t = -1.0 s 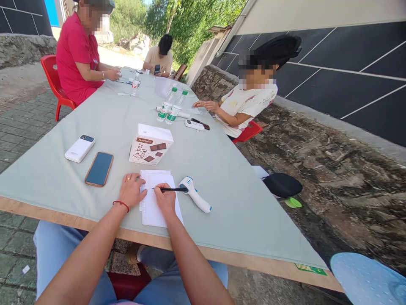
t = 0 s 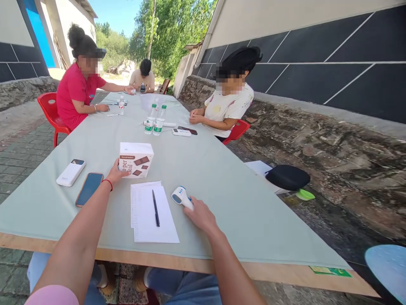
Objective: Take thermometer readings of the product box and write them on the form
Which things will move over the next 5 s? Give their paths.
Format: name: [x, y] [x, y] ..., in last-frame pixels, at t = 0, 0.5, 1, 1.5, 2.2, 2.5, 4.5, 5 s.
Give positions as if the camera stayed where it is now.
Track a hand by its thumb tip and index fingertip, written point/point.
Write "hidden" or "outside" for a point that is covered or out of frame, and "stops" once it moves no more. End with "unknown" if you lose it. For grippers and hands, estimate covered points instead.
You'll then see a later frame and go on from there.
white Super Meal product box: [136, 160] [130, 171] [132, 189] [131, 187] [132, 189] [131, 189] hidden [137, 163]
white and blue infrared thermometer: [186, 201] [170, 198] [149, 203] [143, 197] [145, 197] [144, 199] [178, 200] [183, 206]
left hand: [132, 172]/[125, 160] [124, 177]/[122, 174] [125, 196]/[122, 188] stops
right hand: [187, 208]/[186, 202] [163, 204]/[161, 206] [143, 204]/[144, 213] [137, 199]/[138, 205] [138, 200]/[140, 207] [137, 202]/[139, 205] [177, 206]/[180, 202] [155, 203]/[154, 199]

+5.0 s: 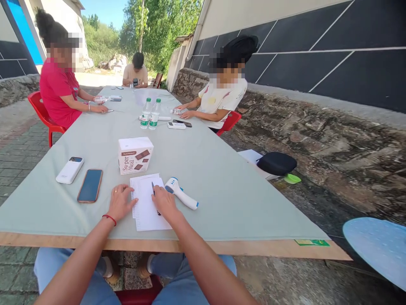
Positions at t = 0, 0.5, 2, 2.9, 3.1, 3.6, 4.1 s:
left hand: [135, 198]/[134, 191] [137, 203]/[138, 197] stops
right hand: [155, 196]/[153, 192] [151, 188]/[151, 185] [146, 196]/[146, 198] stops

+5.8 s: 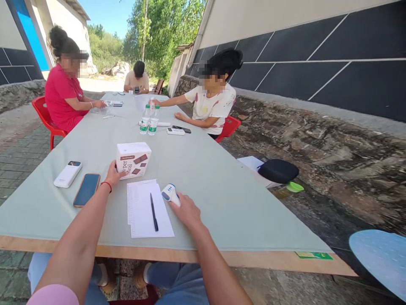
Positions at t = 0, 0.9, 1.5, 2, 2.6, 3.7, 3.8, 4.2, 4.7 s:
white Super Meal product box: [133, 160] [130, 180] [130, 180] [129, 180] [129, 179] [135, 159] stops
white and blue infrared thermometer: [174, 198] [144, 195] [140, 189] [137, 186] [147, 192] [172, 191] [179, 204] stops
black pen: [154, 212] [154, 212] [154, 212] [154, 212] [154, 212] [154, 212] [154, 212] [155, 206] [160, 204]
left hand: [129, 172]/[122, 161] [121, 187]/[120, 179] [123, 187]/[121, 180] [123, 187]/[121, 180] [122, 187]/[121, 178] [129, 170]/[124, 161] [129, 171]/[124, 161] [130, 193]/[129, 186] [134, 205]/[135, 202]
right hand: [172, 202]/[176, 196] [138, 196]/[139, 199] unknown

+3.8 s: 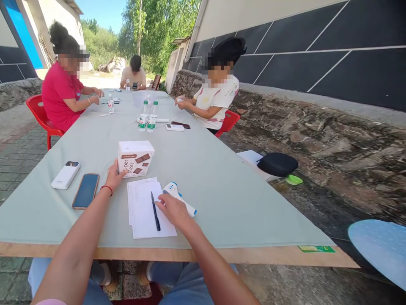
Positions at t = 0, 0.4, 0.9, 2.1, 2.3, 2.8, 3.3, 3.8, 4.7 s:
black pen: [155, 212] [156, 205] [161, 204] stops
left hand: [128, 170]/[123, 160] [130, 193]/[129, 186] [134, 205]/[136, 202] [137, 207]/[138, 203] stops
right hand: [159, 203]/[158, 201] [156, 198]/[149, 194] [149, 194]/[144, 191] [145, 203]/[146, 206] stops

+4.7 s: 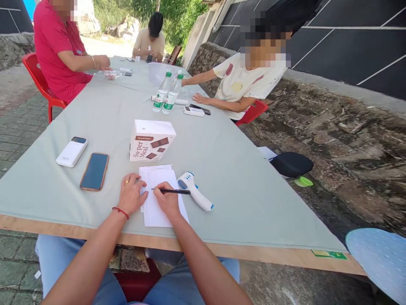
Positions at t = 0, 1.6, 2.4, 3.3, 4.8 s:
white Super Meal product box: [152, 141] [150, 139] [144, 164] [144, 166] [148, 136]
white and blue infrared thermometer: [195, 192] [188, 184] [172, 188] [159, 180] [250, 187]
black pen: [171, 191] [166, 198] stops
left hand: [145, 192]/[146, 187] [143, 156]/[134, 140] [134, 172]/[128, 164] [135, 175]/[131, 167] [137, 145]/[132, 138]
right hand: [156, 189]/[157, 191] [185, 186]/[189, 177] [163, 189]/[160, 196] [151, 180]/[150, 186] [220, 194]/[213, 186]

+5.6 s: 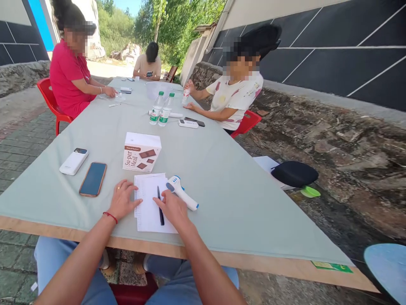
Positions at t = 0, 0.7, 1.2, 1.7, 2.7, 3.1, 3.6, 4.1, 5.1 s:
black pen: [160, 206] [168, 203] [167, 199] [167, 200] [167, 200] [167, 200] [169, 200] [168, 200] [168, 209]
left hand: [140, 201]/[138, 191] [141, 202]/[142, 197] stops
right hand: [159, 198]/[161, 197] [157, 191]/[153, 189] [151, 199]/[150, 200] [151, 199]/[149, 200] [152, 199]/[150, 200] [152, 200]/[150, 201] [153, 199]/[152, 200] [153, 199]/[151, 200] [161, 196]/[157, 191]

